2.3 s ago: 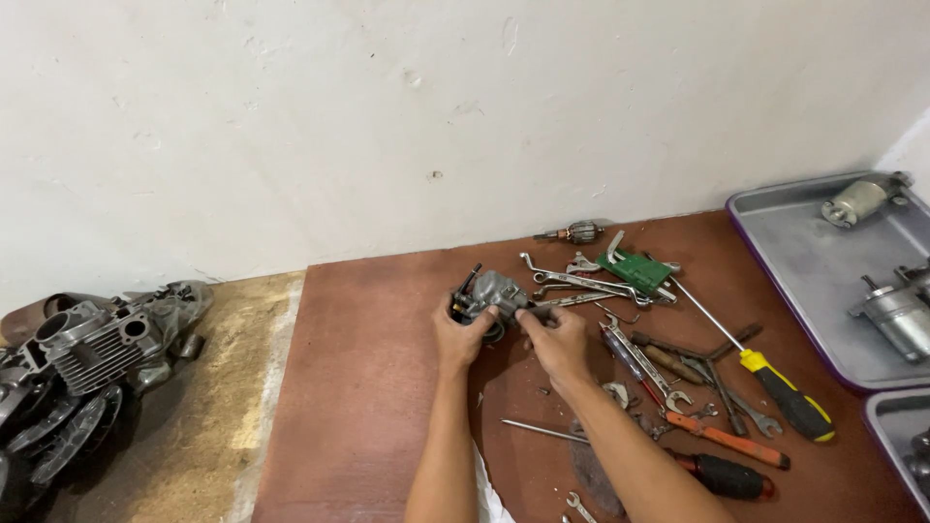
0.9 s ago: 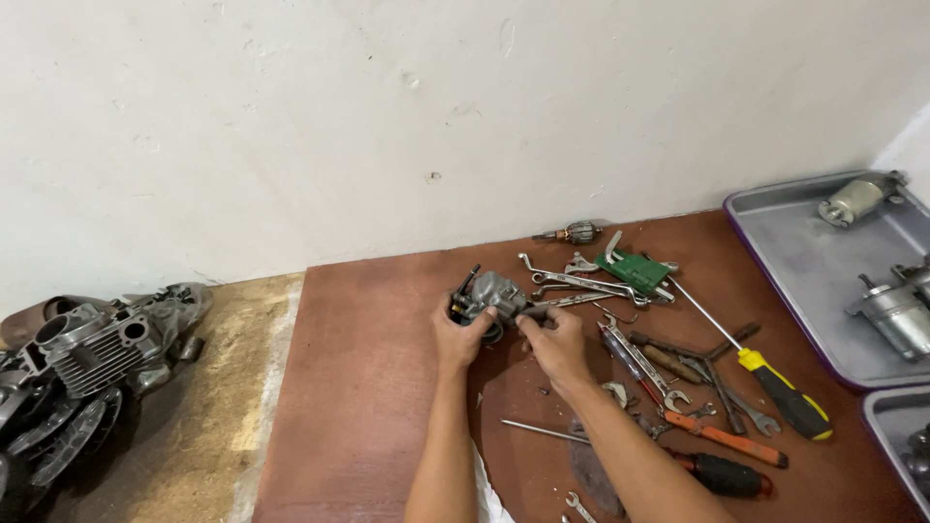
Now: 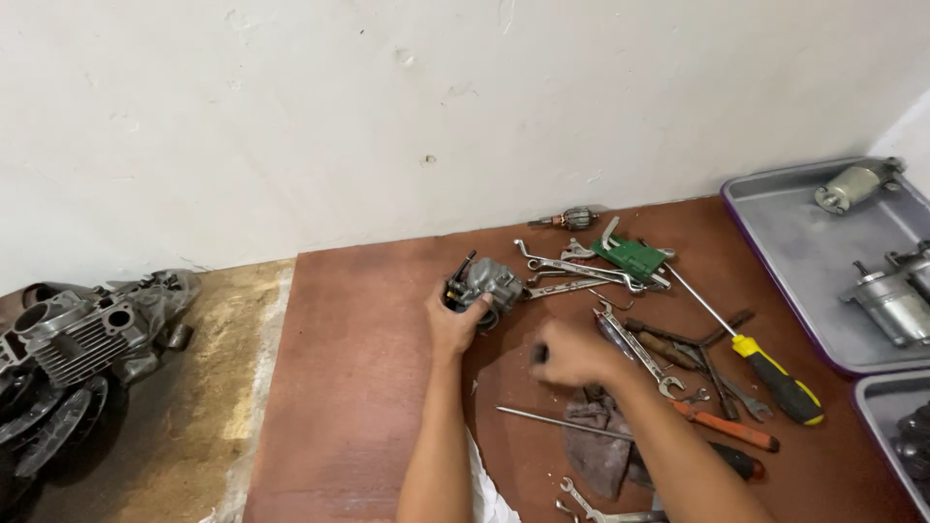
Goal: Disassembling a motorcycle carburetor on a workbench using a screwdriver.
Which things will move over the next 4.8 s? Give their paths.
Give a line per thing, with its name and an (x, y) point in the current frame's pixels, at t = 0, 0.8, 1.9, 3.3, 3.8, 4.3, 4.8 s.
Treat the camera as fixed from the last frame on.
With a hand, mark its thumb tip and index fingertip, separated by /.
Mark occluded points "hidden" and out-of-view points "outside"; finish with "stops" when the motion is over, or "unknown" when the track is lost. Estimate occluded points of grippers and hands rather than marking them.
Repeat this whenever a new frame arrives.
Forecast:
metal carburetor body: (472, 293) (474, 294) (479, 297) (491, 311) stops
gray carburetor float bowl: (494, 279) (496, 279) (503, 285) (509, 294) stops
left hand: (492, 299)/(469, 280) (494, 298)/(471, 283) (495, 307)/(477, 284) (476, 287)/(478, 298) (478, 284)/(478, 301) (479, 288)/(477, 301) (476, 285)/(479, 289)
right hand: (530, 369)/(544, 368) (538, 389)/(543, 378) (546, 383)/(552, 363) (514, 323)/(521, 276) stops

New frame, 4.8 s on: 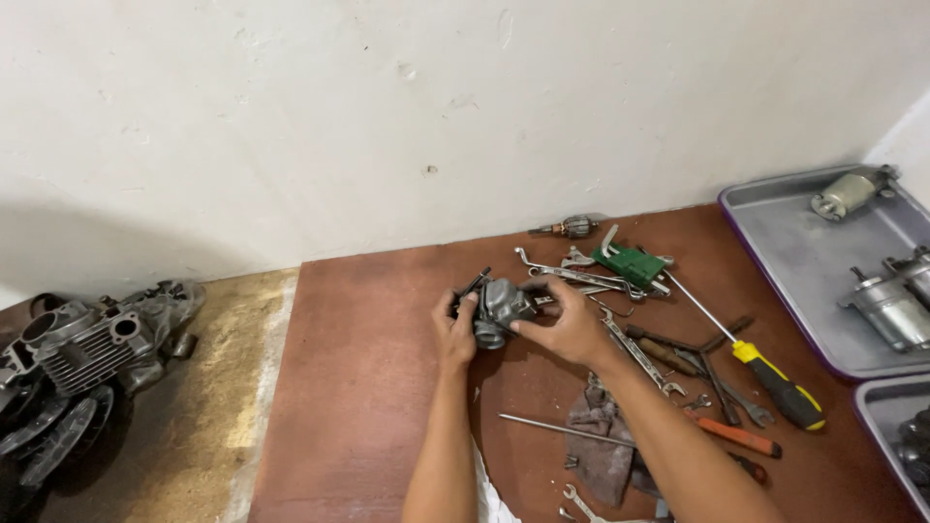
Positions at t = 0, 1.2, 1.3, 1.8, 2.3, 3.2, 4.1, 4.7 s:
gray carburetor float bowl: (507, 301) (552, 366) stops
right hand: (515, 330)/(522, 287) (553, 388)/(555, 341) (540, 354)/(545, 321) (485, 288)/(482, 276) (496, 287)/(490, 279) (498, 292)/(497, 277) (502, 283)/(490, 272) (494, 284)/(488, 275)

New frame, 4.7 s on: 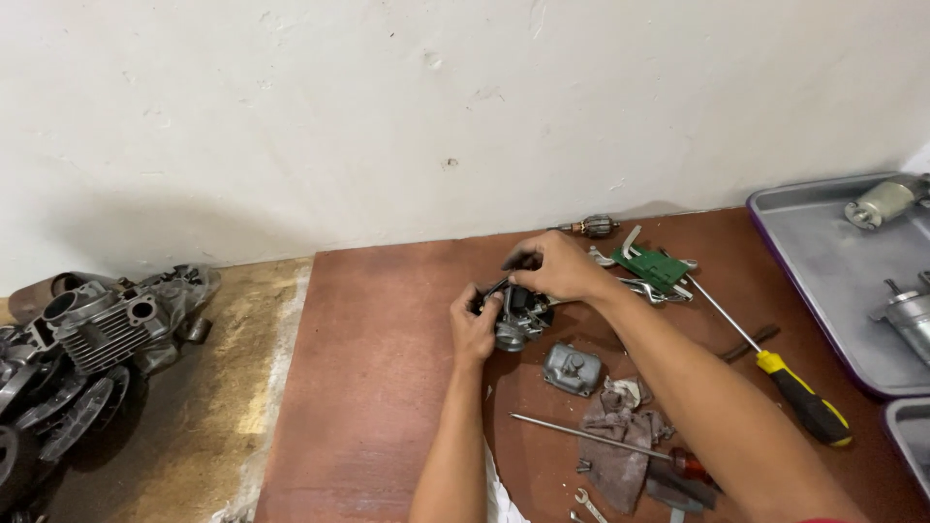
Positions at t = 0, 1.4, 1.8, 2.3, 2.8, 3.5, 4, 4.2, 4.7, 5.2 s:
left hand: (502, 293)/(498, 303) (500, 294)/(499, 298) (500, 296)/(498, 298) (501, 294)/(499, 300) (502, 295)/(499, 301) (501, 296)/(500, 300) (501, 295)/(498, 302) (501, 295)/(497, 304) (455, 266)/(499, 276) (499, 294)/(503, 301)
right hand: (511, 278)/(506, 268) (515, 282)/(506, 269) (521, 281)/(517, 276) (525, 280)/(514, 261) (513, 274)/(527, 287) (521, 270)/(522, 280) (524, 282)/(512, 269) (525, 282)/(512, 271) (524, 289)/(512, 277) (526, 297)/(513, 290)

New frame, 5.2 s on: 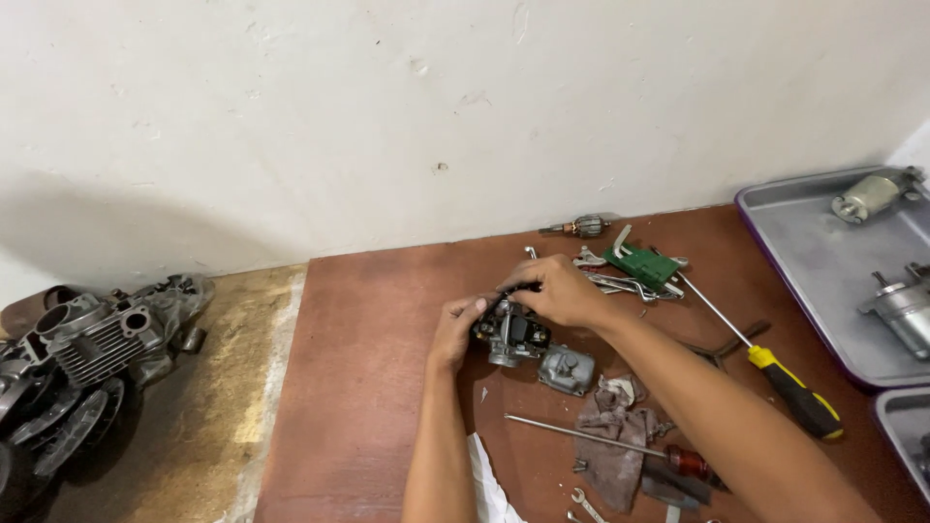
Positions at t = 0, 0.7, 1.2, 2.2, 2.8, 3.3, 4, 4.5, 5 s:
right hand: (515, 301)/(503, 294) (496, 294)/(495, 286) (511, 298)/(498, 290) stops

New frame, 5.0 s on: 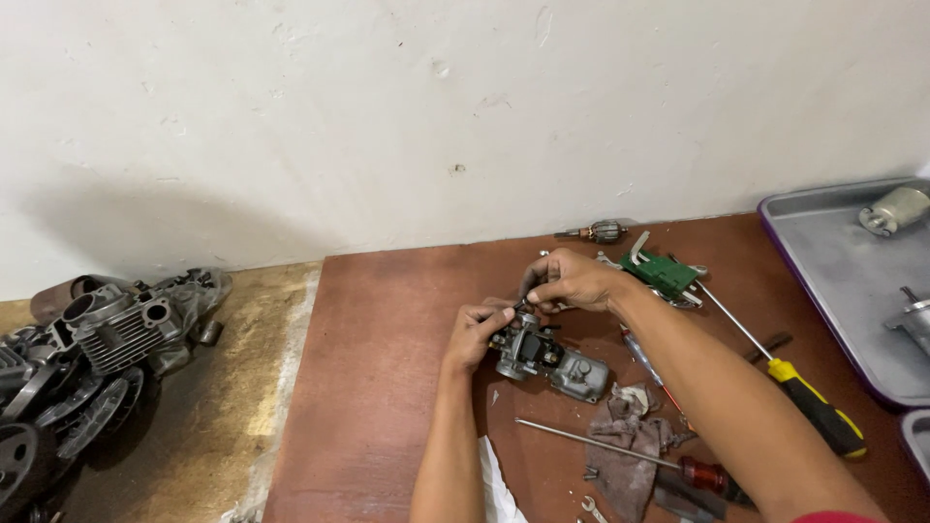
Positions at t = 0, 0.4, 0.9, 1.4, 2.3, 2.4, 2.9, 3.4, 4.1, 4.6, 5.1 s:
metal carburetor body: (522, 346) (522, 346) (520, 343) (520, 343) (525, 344) (524, 345) (536, 342) (537, 344) (538, 342) (543, 345) (544, 357)
gray carburetor float bowl: (580, 378) (580, 378) (580, 378) (580, 378) (580, 378) (580, 378) (580, 378) (580, 378) (609, 350) (621, 348) (621, 348)
left hand: (516, 313)/(515, 322) (516, 311)/(515, 322) (513, 309)/(512, 323) (512, 309)/(512, 322) (517, 311)/(516, 323) (514, 310)/(513, 323) (513, 306)/(515, 321) (513, 307)/(515, 321) (512, 305)/(515, 320) (516, 309)/(518, 323) (522, 333)/(516, 334)
right hand: (530, 303)/(520, 293) (529, 307)/(521, 290) (526, 303)/(520, 293) (523, 297)/(516, 283) (535, 306)/(528, 293) (544, 296)/(537, 287) (624, 374)/(618, 369) (627, 385)/(621, 372) (624, 352)/(614, 346) (635, 332)/(639, 328) (636, 332)/(641, 331)

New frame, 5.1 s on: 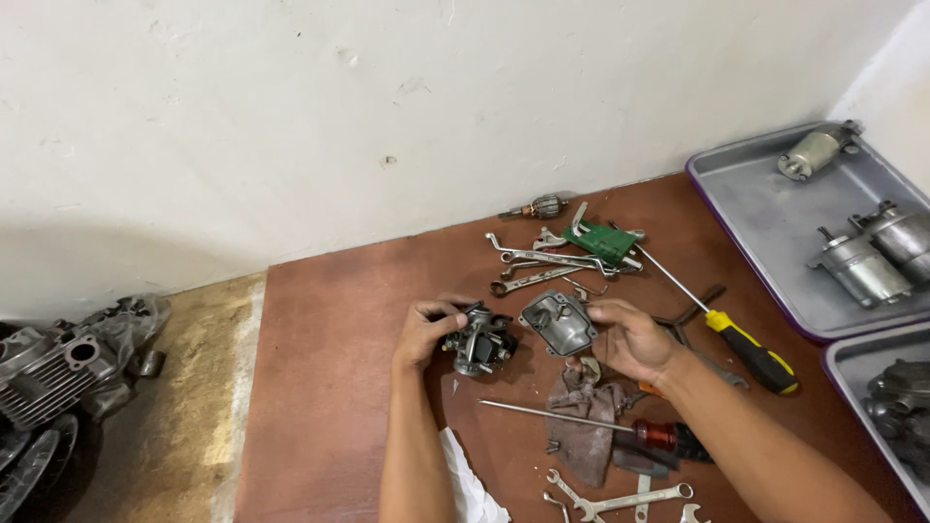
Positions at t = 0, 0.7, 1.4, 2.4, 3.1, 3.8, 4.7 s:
metal carburetor body: (480, 343) (510, 356) stops
gray carburetor float bowl: (559, 323) (563, 324) (572, 339) (544, 338) (537, 335) (533, 333) (528, 330)
left hand: (469, 321)/(464, 322) (426, 290)/(447, 274) (418, 282)/(447, 264) (460, 305)/(543, 280) (460, 314)/(544, 294) (514, 346)/(536, 292) (531, 379)/(541, 291)
right hand: (573, 305)/(577, 303) (589, 305)/(572, 301) (607, 316)/(579, 318) (586, 316)/(558, 325) (580, 316)/(552, 332) (574, 316)/(553, 337) (567, 317)/(542, 332)

